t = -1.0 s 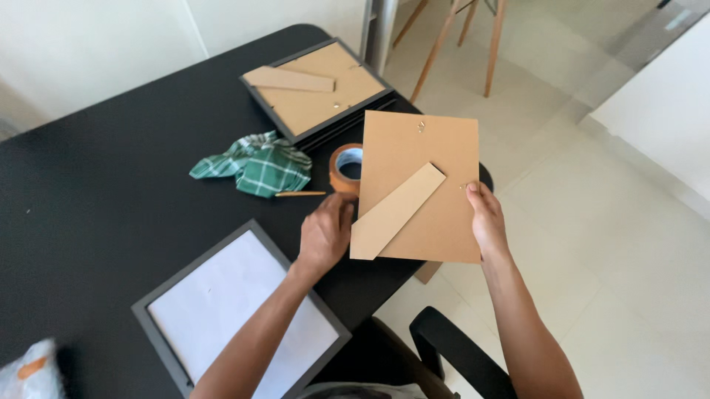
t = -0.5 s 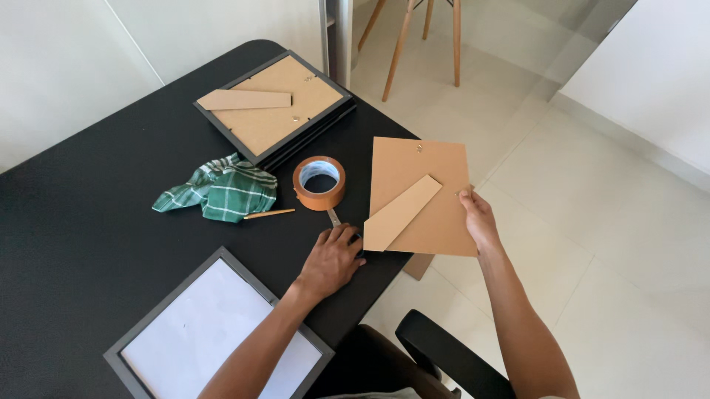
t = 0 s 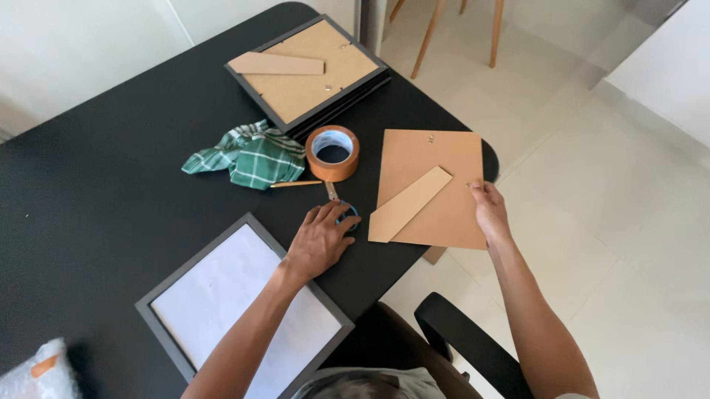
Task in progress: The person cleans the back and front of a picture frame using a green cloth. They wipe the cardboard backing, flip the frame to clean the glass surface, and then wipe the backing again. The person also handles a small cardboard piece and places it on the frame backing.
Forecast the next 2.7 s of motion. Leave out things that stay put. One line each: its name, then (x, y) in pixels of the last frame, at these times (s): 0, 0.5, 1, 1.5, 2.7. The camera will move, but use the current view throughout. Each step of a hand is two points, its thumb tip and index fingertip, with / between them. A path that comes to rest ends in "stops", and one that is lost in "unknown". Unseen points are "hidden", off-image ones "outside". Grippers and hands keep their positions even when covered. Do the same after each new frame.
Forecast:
brown cardboard frame backing with stand: (430, 188) (415, 193) stops
white paper sheet: (241, 309) (241, 309) (229, 326) (228, 327) (119, 352)
left hand: (352, 242)/(357, 223) (216, 274)/(207, 259) (241, 358)/(181, 315) (236, 351)/(202, 322) outside
right hand: (473, 185)/(468, 186) (462, 178)/(468, 202) (257, 335)/(239, 283) (247, 323)/(233, 272) (145, 340)/(154, 321)

